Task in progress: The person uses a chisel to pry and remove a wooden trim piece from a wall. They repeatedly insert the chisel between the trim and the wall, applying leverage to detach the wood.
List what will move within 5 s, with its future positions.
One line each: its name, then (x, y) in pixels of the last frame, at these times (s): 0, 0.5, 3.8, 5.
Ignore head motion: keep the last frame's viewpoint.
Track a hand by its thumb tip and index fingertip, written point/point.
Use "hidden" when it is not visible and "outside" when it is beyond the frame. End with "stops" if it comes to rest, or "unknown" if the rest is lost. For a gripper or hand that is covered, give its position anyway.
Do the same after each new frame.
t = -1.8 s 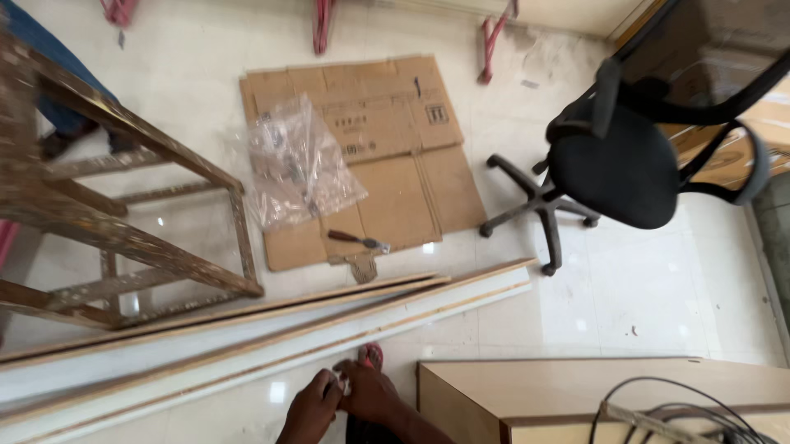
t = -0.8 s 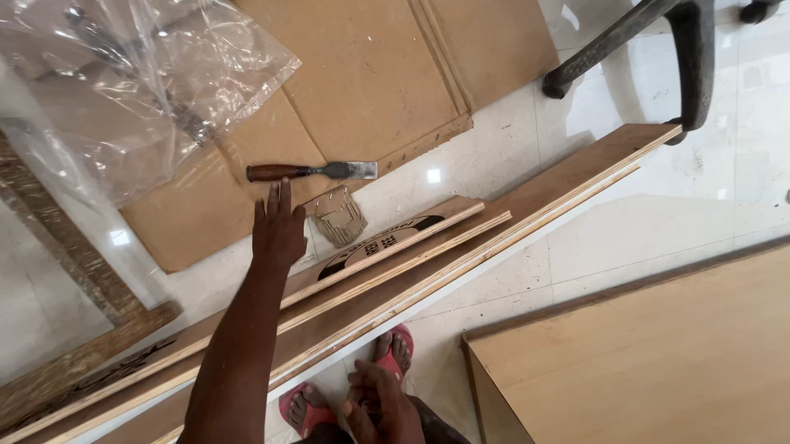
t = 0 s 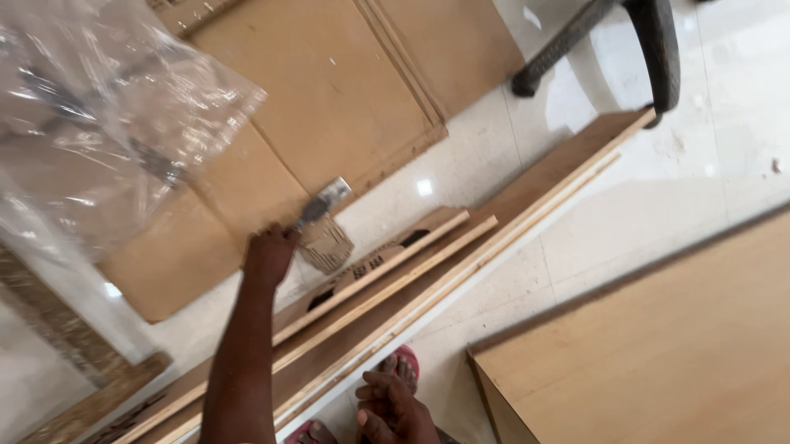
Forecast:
wooden-handled chisel: (300, 223) (469, 391) hidden hidden
left hand: (293, 243)/(292, 238) (423, 413)/(422, 377) outside unknown
right hand: (364, 414)/(369, 381) (440, 372)/(425, 354) outside outside

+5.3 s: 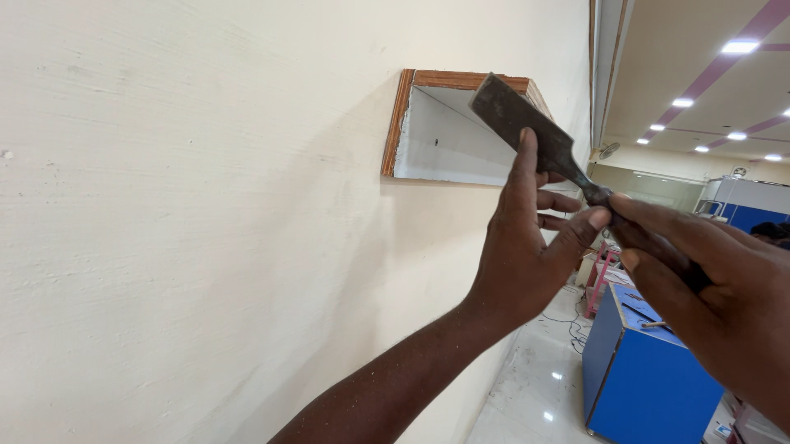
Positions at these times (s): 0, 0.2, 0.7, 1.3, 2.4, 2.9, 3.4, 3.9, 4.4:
wooden-handled chisel: (580, 180) (560, 174) (528, 251) hidden hidden hidden hidden hidden hidden
left hand: (606, 216)/(522, 131) (595, 215)/(493, 124) (597, 360)/(390, 147) unknown
right hand: (627, 256)/(627, 200) (625, 264)/(614, 197) (641, 396)/(603, 279) unknown

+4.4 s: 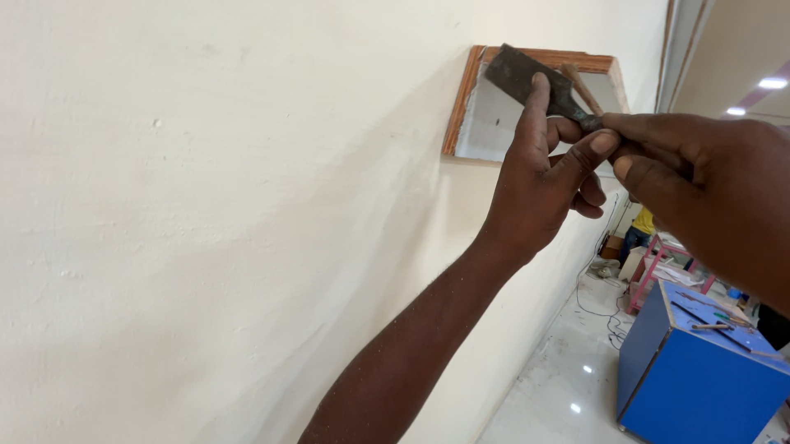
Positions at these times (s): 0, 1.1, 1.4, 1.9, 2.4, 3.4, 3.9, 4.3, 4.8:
wooden-handled chisel: (580, 116) (686, 144) (685, 140) (679, 139) (673, 133) (556, 199) (471, 271) (453, 264) (453, 259)
left hand: (610, 134)/(531, 78) (743, 184)/(640, 107) (737, 173)/(636, 99) (729, 172)/(627, 101) (716, 163)/(619, 96) (571, 234)/(528, 166) (467, 308)/(460, 244) (445, 296)/(443, 239) (443, 286)/(435, 238)
right hand: (622, 169)/(610, 136) (743, 219)/(740, 172) (742, 208)/(732, 162) (733, 204)/(717, 159) (725, 196)/(715, 156) (573, 276)/(588, 220) (465, 356)/(482, 298) (445, 335)/(462, 286) (439, 322)/(459, 283)

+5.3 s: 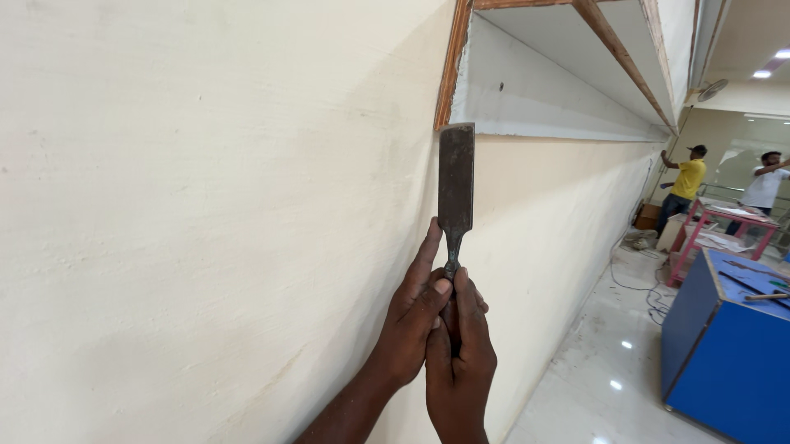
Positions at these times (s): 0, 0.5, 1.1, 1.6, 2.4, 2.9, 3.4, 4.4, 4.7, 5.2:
wooden-handled chisel: (453, 248) (450, 235) (442, 224) (440, 228) (476, 233) (509, 241) (500, 227) (526, 206) (509, 229) (501, 228)
left hand: (446, 277)/(435, 226) (445, 256)/(434, 221) (431, 255)/(439, 218) (435, 249)/(440, 214) (475, 260)/(466, 216) (519, 273)/(550, 229) (526, 215)/(510, 211) (557, 183)/(530, 181) (535, 215)/(508, 212) (535, 219)/(507, 213)
right hand: (444, 323)/(466, 272) (446, 304)/(461, 263) (441, 278)/(460, 244) (432, 279)/(451, 243) (485, 322)/(494, 268) (524, 314)/(533, 254) (507, 312)/(522, 255) (551, 299)/(559, 244) (532, 319)/(541, 265) (513, 303)/(525, 250)

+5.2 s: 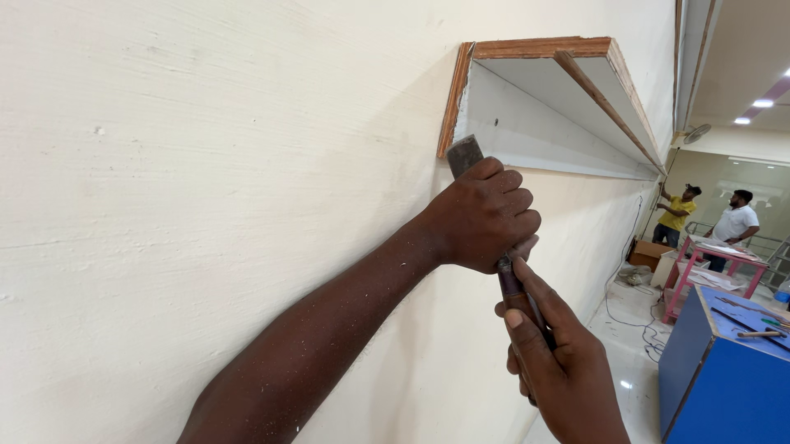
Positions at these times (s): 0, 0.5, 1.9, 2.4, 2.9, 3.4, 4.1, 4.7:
wooden-handled chisel: (499, 243) (522, 228) (511, 203) (506, 224) (505, 218) (527, 181) (493, 212) (507, 182)
left hand: (529, 235)/(504, 230) (555, 213)/(526, 214) (538, 196)/(511, 199) (536, 215)/(502, 211) (537, 206)/(504, 203) (551, 168)/(527, 169) (521, 198)/(492, 196) (530, 173)/(507, 174)
right hand: (510, 309)/(520, 263) (555, 308)/(562, 263) (545, 285)/(549, 226) (520, 303)/(535, 248) (514, 293)/(535, 240) (579, 278)/(578, 230) (503, 289)/(516, 239) (547, 270)/(553, 220)

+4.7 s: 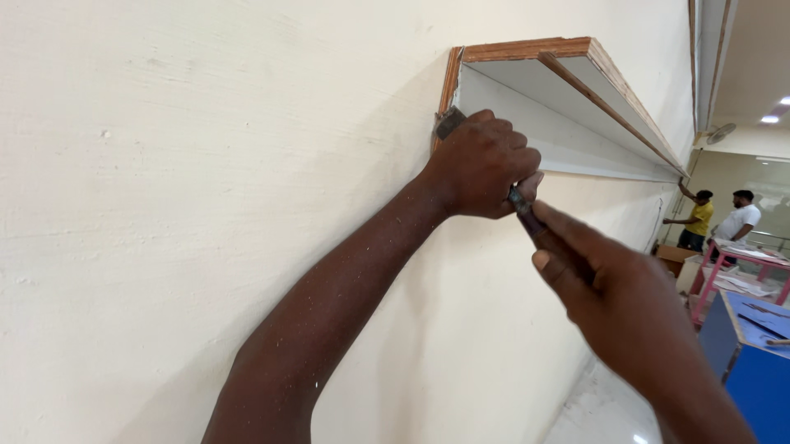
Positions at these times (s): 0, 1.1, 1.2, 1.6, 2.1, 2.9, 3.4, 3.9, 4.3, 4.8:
wooden-handled chisel: (507, 186) (500, 196) (498, 198) (514, 176) (498, 197) (508, 169) (502, 198) (500, 189) (513, 173) (502, 176)
left hand: (529, 177)/(507, 178) (529, 184)/(501, 185) (528, 185)/(500, 186) (537, 162)/(520, 163) (523, 185)/(498, 187) (524, 159)/(509, 162) (526, 188)/(504, 189) (523, 178)/(504, 180) (535, 159)/(517, 161) (521, 166)/(505, 167)
right hand: (546, 270)/(553, 221) (514, 271)/(527, 217) (507, 272)/(523, 217) (552, 254)/(557, 205) (513, 270)/(523, 222) (536, 235)/(543, 188) (517, 270)/(529, 227) (512, 251)/(526, 209) (532, 239)/(546, 194) (512, 241)/(530, 198)

